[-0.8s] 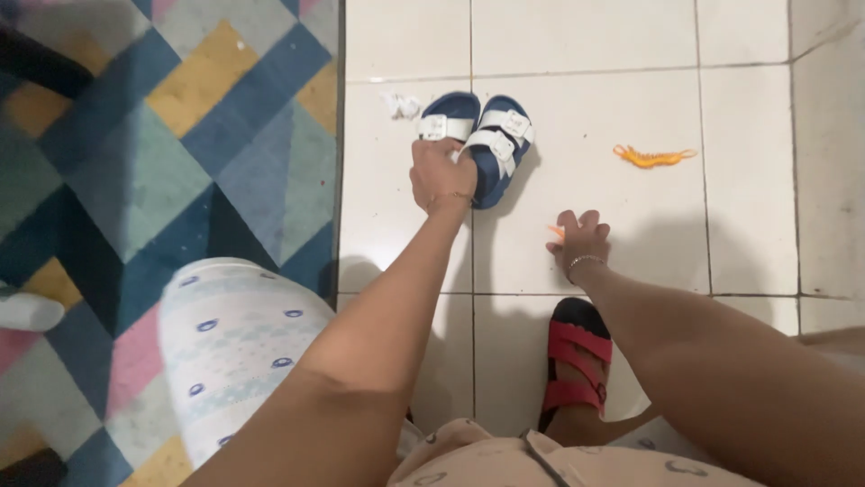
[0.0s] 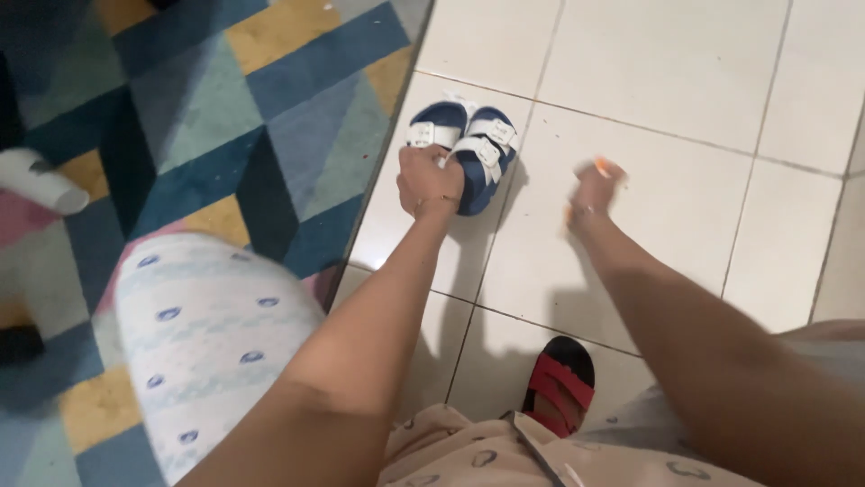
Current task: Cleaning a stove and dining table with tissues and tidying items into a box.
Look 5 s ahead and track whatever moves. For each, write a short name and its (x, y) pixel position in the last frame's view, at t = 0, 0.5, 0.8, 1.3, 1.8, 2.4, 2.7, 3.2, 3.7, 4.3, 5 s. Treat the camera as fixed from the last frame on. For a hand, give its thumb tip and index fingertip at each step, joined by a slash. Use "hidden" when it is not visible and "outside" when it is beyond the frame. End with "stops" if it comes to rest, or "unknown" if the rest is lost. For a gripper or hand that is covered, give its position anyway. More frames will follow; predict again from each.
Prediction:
pair of blue and white child's sandals: (465, 149) (177, 90) (113, 115) (184, 88) (189, 31) outside outside outside hidden hidden outside
orange toy centipede: (569, 216) (274, 83) (217, 109) hidden hidden hidden hidden hidden hidden hidden hidden
small orange toy: (603, 168) (218, 63) (159, 81) (207, 68) (216, 9) outside outside outside hidden hidden hidden
white plastic cup with green logo: (41, 181) (41, 181) (41, 181) (40, 187) (91, 138) outside outside outside hidden hidden hidden
left hand: (452, 160)/(449, 158) (207, 90)/(188, 70) (133, 113)/(121, 105) (106, 166)/(101, 174) (121, 141)/(117, 155) outside outside outside unknown
right hand: (588, 167)/(594, 169) (191, 79)/(215, 74) (176, 124)/(171, 105) (199, 93)/(197, 59) (203, 37)/(204, 6) outside outside outside unknown

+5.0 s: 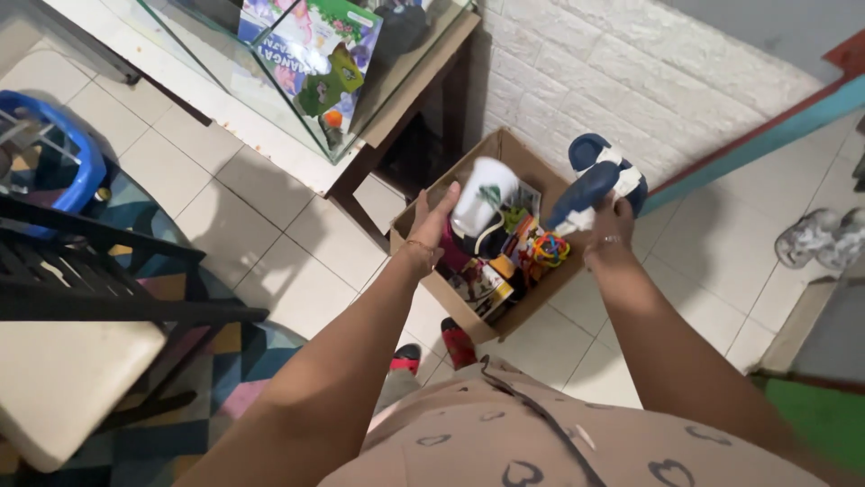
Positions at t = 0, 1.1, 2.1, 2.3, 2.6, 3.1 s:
pair of blue and white child's sandals: (599, 183) (359, 161) (341, 314) (337, 317) (400, 297) (441, 300)
left hand: (453, 191)/(424, 193) (352, 168)/(333, 149) (349, 309)/(319, 273) (347, 314)/(321, 275) (400, 302)/(388, 259) (415, 280)/(398, 263)
right hand: (606, 191)/(601, 194) (367, 171)/(368, 137) (363, 314)/(351, 282) (361, 320)/(350, 287) (416, 304)/(409, 274) (457, 300)/(433, 275)

